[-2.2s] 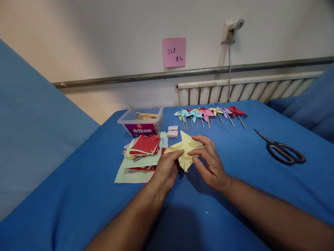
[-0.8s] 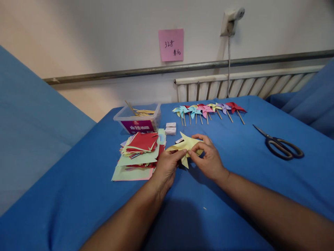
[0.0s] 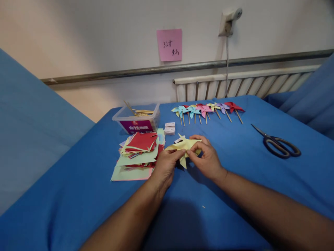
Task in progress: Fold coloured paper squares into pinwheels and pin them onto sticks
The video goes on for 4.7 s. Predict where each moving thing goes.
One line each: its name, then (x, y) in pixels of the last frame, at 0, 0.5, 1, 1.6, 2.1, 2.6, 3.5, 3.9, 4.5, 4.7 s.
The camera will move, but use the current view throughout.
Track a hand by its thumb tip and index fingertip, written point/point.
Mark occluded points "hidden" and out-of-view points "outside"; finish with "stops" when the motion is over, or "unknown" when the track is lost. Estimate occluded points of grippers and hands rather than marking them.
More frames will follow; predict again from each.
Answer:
yellow paper pinwheel: (184, 148) (188, 154) (190, 165) (191, 149) (188, 151) (181, 147) (181, 147) (182, 147) stops
left hand: (187, 150)/(188, 148) (186, 156)/(188, 151) (188, 165)/(192, 163) (189, 150)/(188, 149) (190, 152)/(191, 149) (181, 147)/(181, 145) (183, 148)/(184, 145) (185, 150)/(186, 147) (186, 150)/(185, 152) (187, 151)/(186, 151)
right hand: (189, 151)/(192, 155) (194, 140)/(190, 144) (187, 161)/(186, 149) (191, 145)/(196, 139) (188, 147)/(192, 143) (194, 154)/(191, 140) (188, 151)/(189, 154) stops

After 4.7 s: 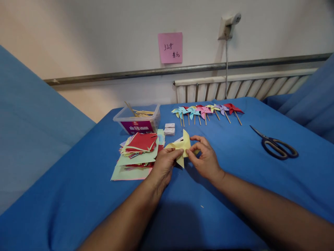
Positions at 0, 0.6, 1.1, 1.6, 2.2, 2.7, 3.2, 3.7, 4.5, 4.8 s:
yellow paper pinwheel: (183, 148) (184, 148) (184, 148) (183, 150) (184, 149) (172, 140) (173, 141) (179, 146) stops
small open white pin box: (180, 141) (180, 141) (180, 141) (180, 141) (180, 141) (180, 141) (181, 149) (185, 155) (189, 149) (189, 149)
left hand: (186, 151)/(185, 151) (187, 151)/(186, 151) (187, 151)/(187, 151) (186, 153)/(188, 152) (186, 152)/(183, 150) (171, 141)/(170, 139) (174, 142)/(173, 139) (178, 146)/(177, 143) (182, 147)/(182, 145) (181, 147)/(181, 145)
right hand: (189, 151)/(190, 154) (189, 151)/(190, 154) (189, 150)/(190, 153) (188, 148)/(189, 142) (186, 149)/(189, 143) (193, 141)/(193, 139) (185, 151)/(182, 144) (191, 153)/(192, 153) (190, 152)/(189, 152) (191, 151)/(189, 151)

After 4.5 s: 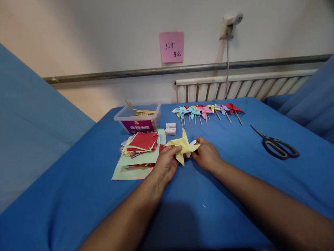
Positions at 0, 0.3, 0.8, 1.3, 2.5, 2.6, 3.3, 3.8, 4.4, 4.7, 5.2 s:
right hand: (192, 151)/(191, 151) (192, 151)/(190, 151) (191, 144)/(191, 146) (201, 144)/(200, 147) (202, 150)/(200, 152) (202, 149)/(201, 150) (208, 150)/(204, 148) (209, 150)/(205, 150) (202, 139)/(203, 141) (188, 152)/(188, 154) (191, 149)/(191, 150)

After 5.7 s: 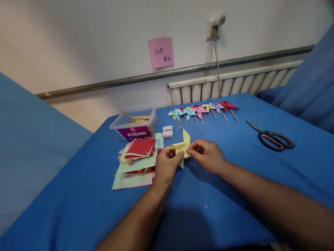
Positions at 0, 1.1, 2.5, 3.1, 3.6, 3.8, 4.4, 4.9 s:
left hand: (186, 152)/(183, 148) (185, 152)/(183, 153) (187, 154)/(184, 153) (187, 154)/(183, 152) (186, 153)/(183, 154) (186, 154)/(183, 156) (187, 154)/(183, 156) (187, 153)/(184, 152)
right hand: (189, 151)/(189, 153) (189, 153)/(190, 155) (186, 153)/(188, 153) (186, 154)/(185, 150) (186, 153)/(185, 150) (187, 153)/(185, 148) (187, 153)/(187, 152) (187, 152)/(186, 147)

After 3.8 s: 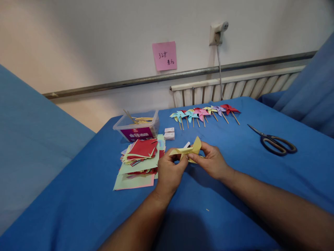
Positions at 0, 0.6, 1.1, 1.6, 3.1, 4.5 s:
yellow paper pinwheel: (189, 151) (188, 152) (189, 151) (188, 150) (194, 143) (178, 153)
left hand: (188, 155)/(185, 157) (189, 156)/(185, 157) (190, 155)/(186, 154) (190, 155)/(184, 154) (191, 157)/(190, 147) (183, 151)/(183, 149)
right hand: (189, 155)/(187, 150) (189, 155)/(190, 154) (190, 153)/(188, 149) (189, 154)/(187, 149) (196, 147)/(196, 150) (189, 160)/(182, 153)

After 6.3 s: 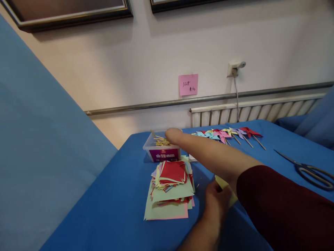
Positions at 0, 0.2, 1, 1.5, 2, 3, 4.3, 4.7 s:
yellow paper pinwheel: (226, 188) (229, 188) (215, 169) (216, 172) (217, 171) (218, 170) stops
thin wooden stick: hidden (162, 128) (238, 158) (238, 165) (248, 169) (236, 195) stops
left hand: (236, 183)/(233, 185) (235, 185)/(233, 185) (217, 169)/(212, 168) (221, 172)/(215, 171) (221, 172)/(217, 171) (219, 171)/(216, 174) (221, 174)/(219, 175) (221, 174)/(218, 175)

